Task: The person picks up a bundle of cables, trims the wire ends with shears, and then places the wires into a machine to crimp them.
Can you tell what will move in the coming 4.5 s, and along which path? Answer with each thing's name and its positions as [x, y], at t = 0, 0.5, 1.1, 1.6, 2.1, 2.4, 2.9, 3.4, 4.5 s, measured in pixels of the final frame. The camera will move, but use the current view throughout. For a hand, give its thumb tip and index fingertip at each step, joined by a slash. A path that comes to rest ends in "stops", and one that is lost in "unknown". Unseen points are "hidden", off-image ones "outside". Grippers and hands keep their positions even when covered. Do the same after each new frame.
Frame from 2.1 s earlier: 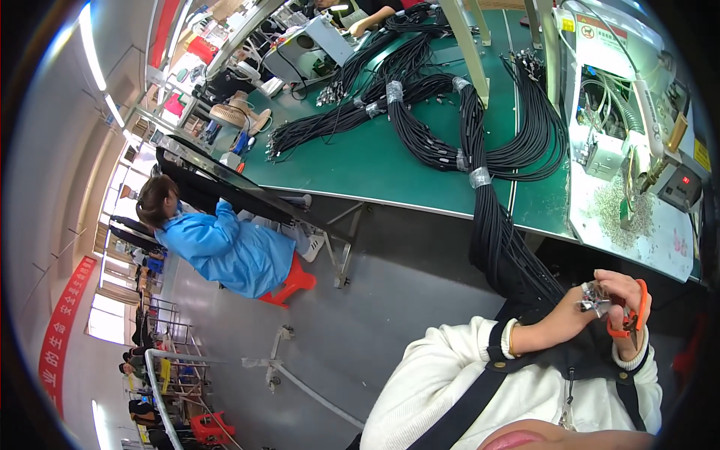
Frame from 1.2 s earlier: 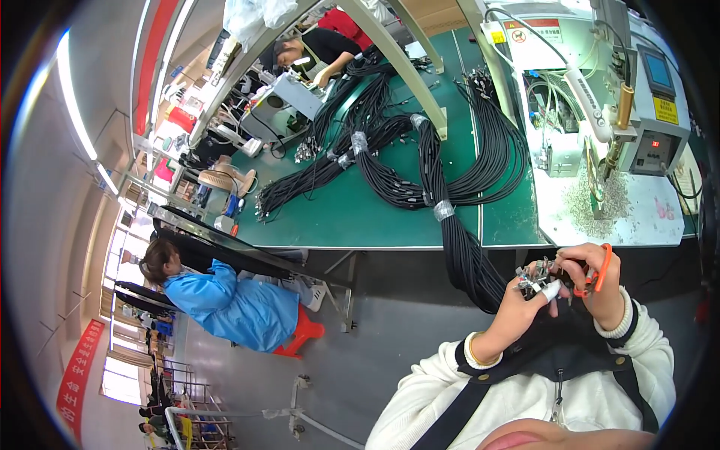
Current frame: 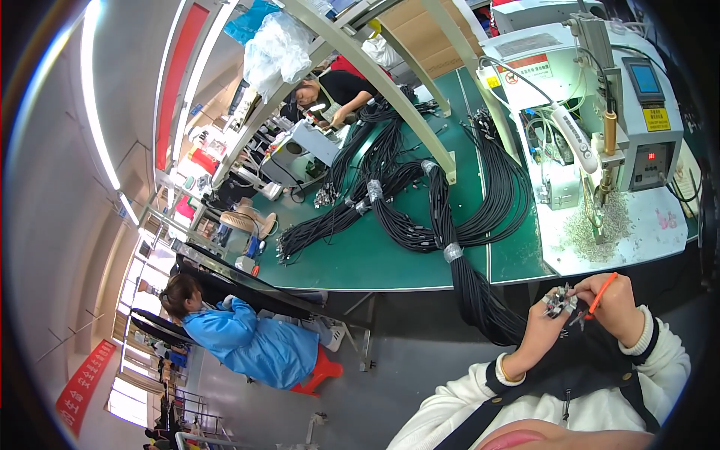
bundle of black cables with metal connectors: [475, 298] [501, 286] [519, 273] [523, 265] [525, 262] [524, 262] [521, 259] [527, 248] [535, 255]
orange-handled shears: [592, 305] [610, 290] [593, 286] [598, 287] [579, 296] [577, 295] [606, 230] [596, 216] [605, 241]
left hand: [568, 303]/[567, 292] [579, 288]/[579, 279] [576, 286]/[573, 277] [569, 278]/[567, 271] [571, 278]/[569, 269] [570, 273]/[569, 266] [572, 229]/[572, 229] [574, 227]/[571, 227] [570, 255]/[572, 251]
right hand: [580, 297]/[581, 293] [593, 281]/[596, 273] [585, 279]/[589, 281] [586, 289]/[594, 285] [574, 302]/[585, 304] [574, 300]/[581, 304] [601, 230]/[601, 242] [592, 218]/[588, 220] [596, 241]/[595, 243]

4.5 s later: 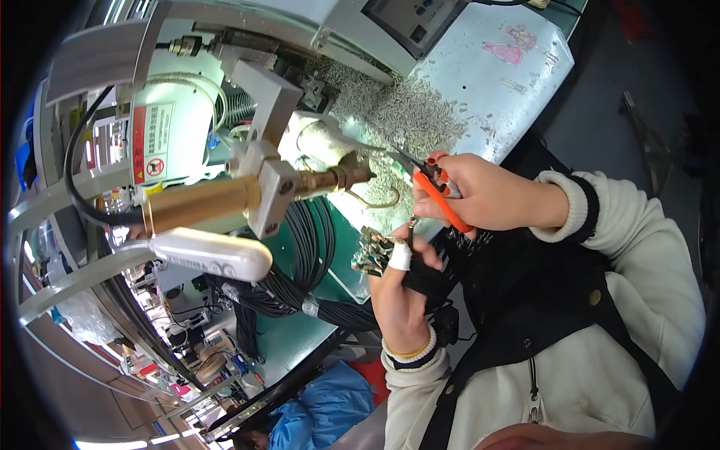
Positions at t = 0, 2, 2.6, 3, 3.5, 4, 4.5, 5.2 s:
bundle of black cables with metal connectors: [349, 315] [357, 322] [356, 320] [352, 317] [342, 306] [340, 300] [344, 310] [355, 320]
orange-handled shears: [435, 186] [464, 236] [469, 257] [467, 235] [399, 147] [401, 154] [413, 158] [471, 242]
left hand: [400, 245]/[403, 228] [447, 263]/[430, 260] [426, 273]/[421, 264] [409, 242]/[409, 237] [384, 191]/[386, 186] [386, 191]/[388, 190] [386, 204]/[391, 196] [423, 267]/[410, 258]
right hand: [417, 210]/[422, 197] [455, 254]/[457, 243] [468, 274]/[481, 251] [463, 251]/[480, 241] [399, 166]/[406, 163] [402, 169]/[403, 163] [406, 181]/[410, 171] [448, 243]/[434, 237]

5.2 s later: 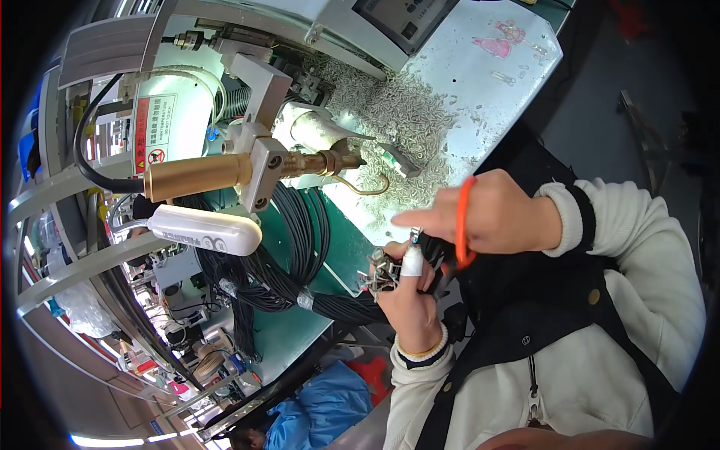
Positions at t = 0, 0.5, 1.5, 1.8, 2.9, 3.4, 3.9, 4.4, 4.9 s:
bundle of black cables with metal connectors: [347, 308] [348, 305] [346, 304] [348, 303] [333, 281] [335, 295] [349, 303] stops
orange-handled shears: [462, 228] [454, 200] [461, 234] [458, 235] [395, 146] [413, 151] [437, 192] [472, 231] [460, 215]
left hand: [415, 256]/[403, 247] [424, 246]/[408, 242] [421, 247]/[411, 239] [415, 240]/[405, 232] [377, 184]/[377, 184] [382, 202]/[388, 192] [426, 245]/[419, 230] [433, 237]/[416, 235] [436, 238]/[418, 231]
right hand: [439, 230]/[425, 223] [445, 237]/[431, 226] [460, 252]/[476, 231] [461, 246]/[474, 231] [394, 162]/[397, 150] [408, 172]/[412, 162] [446, 223]/[438, 210] [457, 226]/[439, 220] [454, 229]/[447, 214]

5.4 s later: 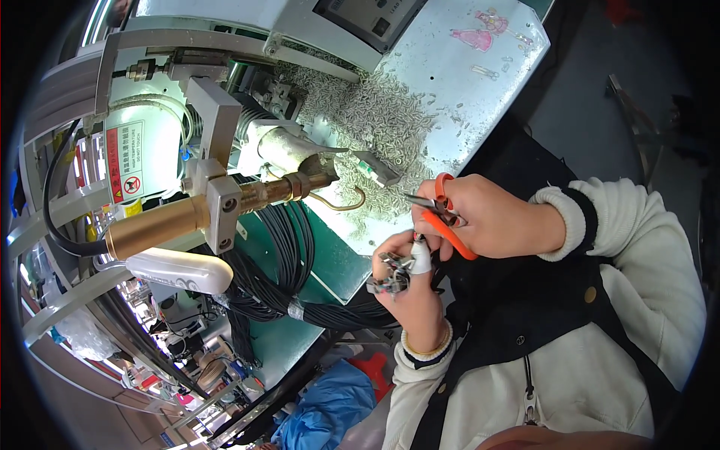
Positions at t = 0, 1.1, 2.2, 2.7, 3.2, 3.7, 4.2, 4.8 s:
bundle of black cables with metal connectors: [341, 317] [326, 312] [314, 305] [329, 315] [340, 328] [366, 312] [361, 318] [354, 331]
orange-handled shears: [444, 214] [423, 167] [371, 149] [423, 199] [484, 198] [529, 156] [522, 212] [511, 196]
left hand: [418, 245]/[403, 242] [363, 199]/[363, 189] [359, 194]/[357, 188] [403, 246]/[400, 232] [443, 246]/[435, 238] [476, 222]/[467, 215] [461, 239]/[448, 231] [461, 246]/[446, 242]
right hand: [430, 234]/[428, 221] [406, 189]/[423, 187] [367, 165]/[372, 164] [416, 205]/[411, 183] [449, 197]/[451, 197] [488, 151]/[494, 157] [486, 185]/[457, 197] [480, 204]/[467, 203]

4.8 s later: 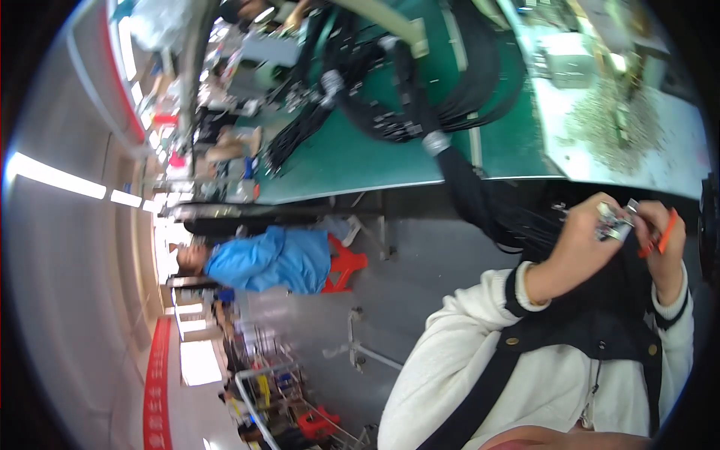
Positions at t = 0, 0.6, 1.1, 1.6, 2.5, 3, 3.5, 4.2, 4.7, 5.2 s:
bundle of black cables with metal connectors: [478, 202] [515, 174] [527, 176] [524, 174] [527, 155] [541, 142] [534, 152] [531, 172] stops
orange-handled shears: [660, 237] [625, 234] [631, 201] [614, 226] [626, 117] [622, 118] [631, 137] [628, 187] [629, 239] [624, 218]
left hand: [622, 227]/[619, 214] [594, 209]/[589, 195] [594, 208]/[589, 193] [591, 202]/[588, 193] [599, 119]/[596, 119] [604, 121]/[596, 121] [601, 138]/[601, 134] [600, 210]/[604, 194] [598, 205]/[601, 190] [598, 207]/[596, 195]
right hand: [642, 221]/[640, 211] [616, 210]/[618, 205] [616, 201]/[610, 204] [604, 235]/[617, 231] [623, 119]/[622, 126] [619, 128]/[617, 126] [624, 141]/[622, 137] [616, 192]/[618, 184] [618, 209]/[622, 195] [613, 217]/[618, 204]

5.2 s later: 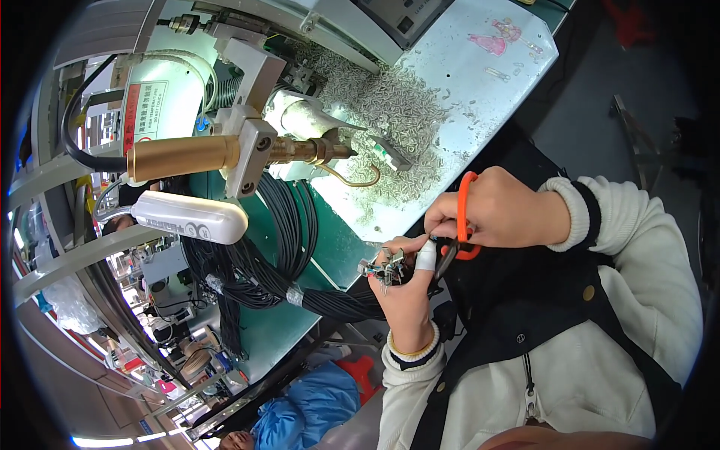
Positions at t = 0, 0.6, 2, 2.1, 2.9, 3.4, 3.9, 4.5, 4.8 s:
bundle of black cables with metal connectors: [338, 305] [339, 302] [326, 289] [325, 288] [325, 286] [335, 300] stops
orange-handled shears: [460, 225] [451, 215] [387, 130] [386, 130] [391, 139] [434, 216] [446, 188] [455, 220] [454, 211]
left hand: [429, 244]/[417, 239] [426, 234]/[414, 230] [366, 172]/[368, 168] [366, 172]/[368, 168] [375, 185]/[370, 174] [426, 244]/[417, 215] [428, 254]/[422, 231] [427, 243]/[419, 242] [431, 243]/[416, 236]
right hand: [449, 238]/[440, 226] [434, 226]/[434, 217] [381, 147]/[396, 146] [380, 147]/[394, 146] [385, 155]/[391, 146] [425, 229]/[422, 205] [428, 217]/[431, 225] [448, 228]/[432, 220] [446, 234]/[439, 219]

